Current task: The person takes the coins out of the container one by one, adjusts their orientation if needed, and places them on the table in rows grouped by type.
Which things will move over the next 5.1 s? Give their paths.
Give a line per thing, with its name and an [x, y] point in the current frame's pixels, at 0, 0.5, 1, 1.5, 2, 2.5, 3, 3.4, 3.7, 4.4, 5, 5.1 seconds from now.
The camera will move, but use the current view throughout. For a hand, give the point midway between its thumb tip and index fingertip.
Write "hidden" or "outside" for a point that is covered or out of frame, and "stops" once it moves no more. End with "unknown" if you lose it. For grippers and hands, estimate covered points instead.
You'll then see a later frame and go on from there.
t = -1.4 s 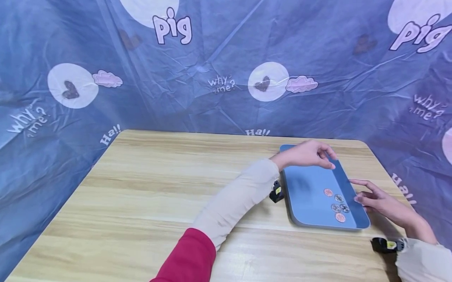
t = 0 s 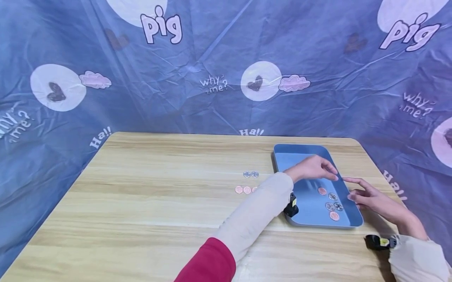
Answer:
copper coin: [322, 191] [322, 191] [322, 191] [322, 191] [321, 190] [321, 191] [321, 191] [323, 193] [324, 193] [334, 181] [312, 167] [308, 166]
left hand: [345, 179] [344, 183] [337, 190] [331, 192] [328, 192] [328, 192] [328, 193] [330, 195] [334, 195] [344, 182] [320, 168] [315, 167]

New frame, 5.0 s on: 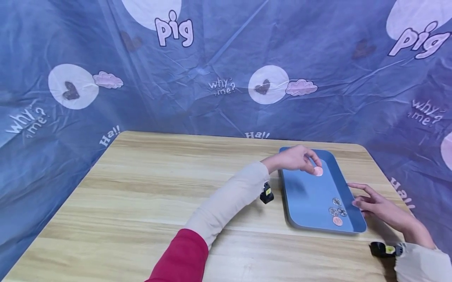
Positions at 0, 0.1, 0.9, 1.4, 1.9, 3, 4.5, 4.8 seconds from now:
copper coin: [318, 171] [314, 169] [271, 169] [246, 176] [237, 186] [235, 191] stops
left hand: [326, 172] [321, 171] [277, 170] [250, 177] [240, 188] [238, 193] [318, 166] [343, 171]

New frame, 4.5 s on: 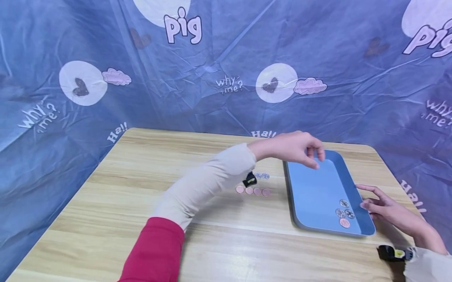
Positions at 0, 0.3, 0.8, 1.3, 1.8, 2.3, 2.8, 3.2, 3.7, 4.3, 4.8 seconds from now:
left hand: [327, 167] [352, 173] [373, 171] [368, 178] [365, 188] [361, 189] [356, 193] [354, 194] [350, 197] [351, 200] [352, 204]

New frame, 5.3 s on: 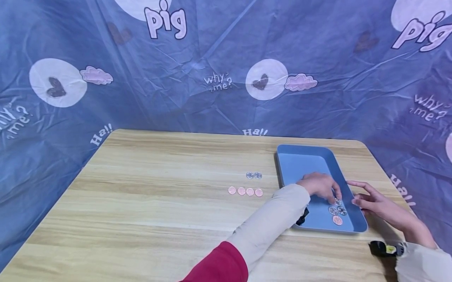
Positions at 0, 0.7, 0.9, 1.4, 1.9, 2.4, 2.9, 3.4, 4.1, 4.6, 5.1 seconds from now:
silver coin: [337, 201] [335, 199] [335, 199] [339, 200] [358, 191] [351, 176] [305, 158] [266, 153] [241, 168] [239, 172] [241, 172]
left hand: [345, 204] [341, 202] [341, 201] [347, 202] [365, 192] [358, 176] [312, 157] [271, 153] [246, 168] [245, 173] [245, 173]

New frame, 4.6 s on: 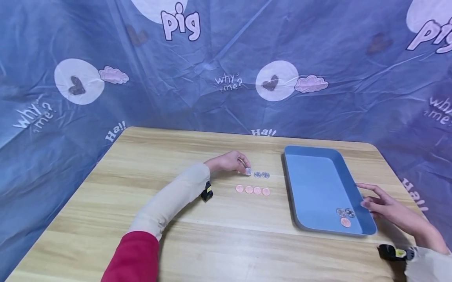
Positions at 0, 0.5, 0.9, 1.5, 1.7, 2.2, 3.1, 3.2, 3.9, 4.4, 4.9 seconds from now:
left hand: [252, 173] [253, 172] [253, 174] [253, 174] [253, 172] [268, 141] [338, 139] [346, 143] [362, 176] [365, 193] [367, 201]

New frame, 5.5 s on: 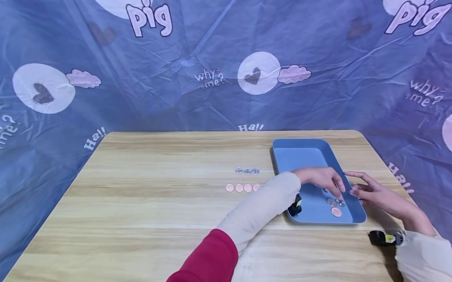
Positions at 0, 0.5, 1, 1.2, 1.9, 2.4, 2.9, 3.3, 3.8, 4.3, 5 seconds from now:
silver coin: [332, 203] [332, 203] [332, 203] [332, 203] [331, 203] [332, 201] [333, 197] [338, 193] [343, 182] [324, 170] [279, 157]
left hand: [350, 197] [344, 203] [340, 204] [340, 204] [340, 205] [339, 203] [341, 200] [346, 195] [351, 184] [332, 170] [287, 158]

